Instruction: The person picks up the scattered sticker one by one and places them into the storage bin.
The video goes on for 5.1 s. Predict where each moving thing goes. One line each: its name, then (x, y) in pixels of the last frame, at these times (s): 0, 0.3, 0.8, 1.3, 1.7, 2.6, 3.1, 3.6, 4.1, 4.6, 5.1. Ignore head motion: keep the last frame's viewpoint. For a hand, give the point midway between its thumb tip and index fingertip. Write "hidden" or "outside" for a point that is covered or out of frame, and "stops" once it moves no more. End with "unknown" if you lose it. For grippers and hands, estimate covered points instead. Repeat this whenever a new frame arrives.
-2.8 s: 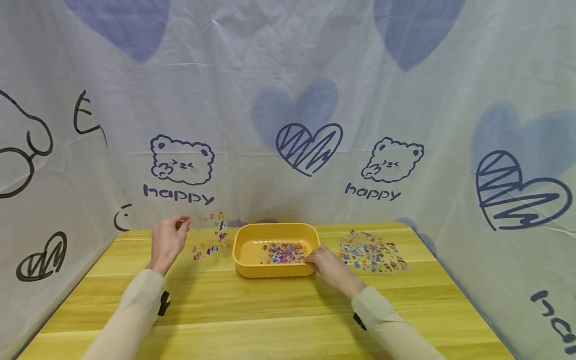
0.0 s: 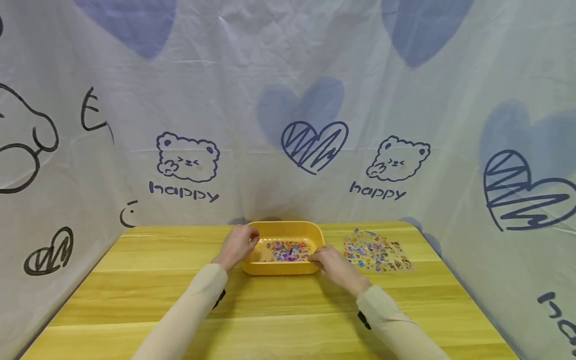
clear sticker sheet with small brown stickers: (391, 255) (391, 255) (391, 255) (391, 255) (391, 255) (388, 256) (387, 257) (386, 257) (387, 255) (392, 254) (405, 246)
left hand: (258, 235) (259, 240) (260, 254) (258, 263) stops
right hand: (308, 257) (307, 256) (316, 252) (329, 256) (353, 261) (395, 263) (395, 265) (396, 265) (395, 263) (406, 262) (416, 247)

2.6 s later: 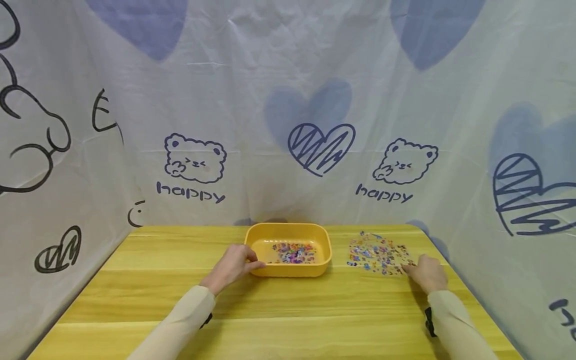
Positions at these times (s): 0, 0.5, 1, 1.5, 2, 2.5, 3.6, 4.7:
clear sticker sheet with small brown stickers: (395, 259) (393, 260) (393, 260) (394, 258) (399, 257) (412, 249) (377, 234) (320, 231)
right hand: (401, 267) (401, 268) (402, 268) (401, 267) (413, 266) (423, 251) (386, 240) (335, 239)

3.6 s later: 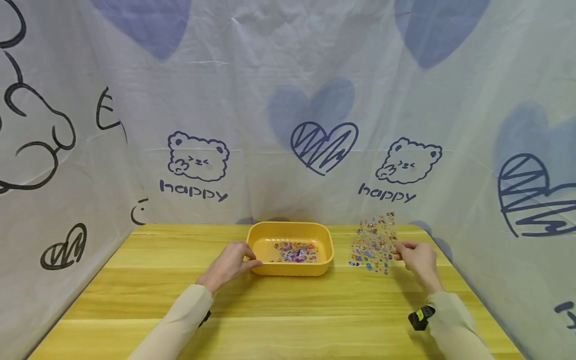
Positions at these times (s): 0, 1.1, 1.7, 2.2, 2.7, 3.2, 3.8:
clear sticker sheet with small brown stickers: (379, 234) (322, 231) (292, 233) (281, 240) (278, 247) stops
right hand: (388, 240) (337, 238) (307, 242) (293, 243) (288, 249) (291, 251) (297, 251)

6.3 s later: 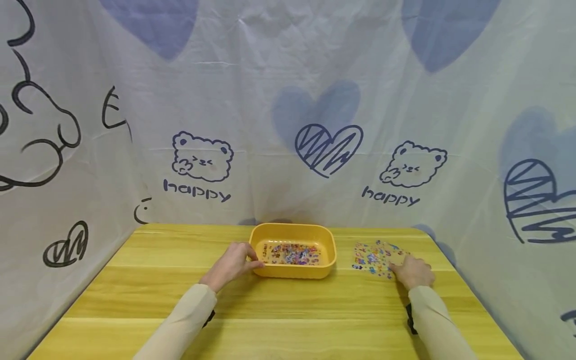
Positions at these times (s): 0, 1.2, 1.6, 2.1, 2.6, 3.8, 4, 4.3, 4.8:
clear sticker sheet with sparse blue stickers: (387, 256) (384, 258) (382, 251) (360, 250) (356, 249) stops
right hand: (390, 262) (393, 266) (395, 265) (378, 260) (350, 254) (361, 254) (358, 250) (358, 249) (370, 248)

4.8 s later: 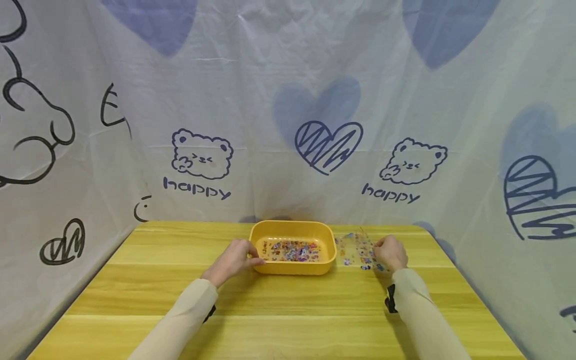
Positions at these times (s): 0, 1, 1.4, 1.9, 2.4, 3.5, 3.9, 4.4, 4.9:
clear sticker sheet with sparse blue stickers: (355, 247) (361, 224) (348, 217) (315, 227) (303, 233) (282, 247) stops
right hand: (370, 246) (373, 232) (359, 230) (330, 237) (317, 240) (292, 246) (295, 250) (304, 244) (326, 238)

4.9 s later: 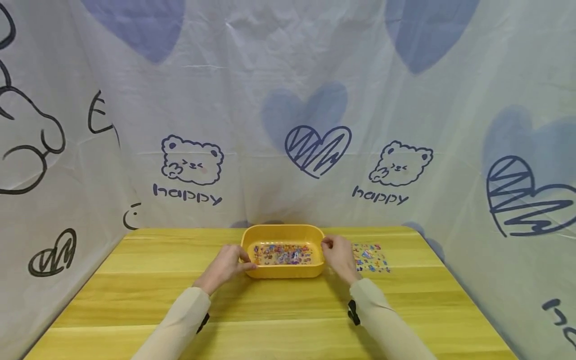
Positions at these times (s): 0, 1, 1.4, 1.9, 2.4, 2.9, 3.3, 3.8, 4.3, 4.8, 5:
clear sticker sheet with dense colorful stickers: (369, 258) (367, 257) (367, 257) (368, 257) (366, 259) (364, 261) (361, 250) (355, 231) (350, 227) (333, 230) (326, 231)
right hand: (318, 240) (374, 264) (373, 265) (375, 264) (376, 265) (378, 260) (375, 252) (367, 241) (363, 236) (348, 237) (341, 239)

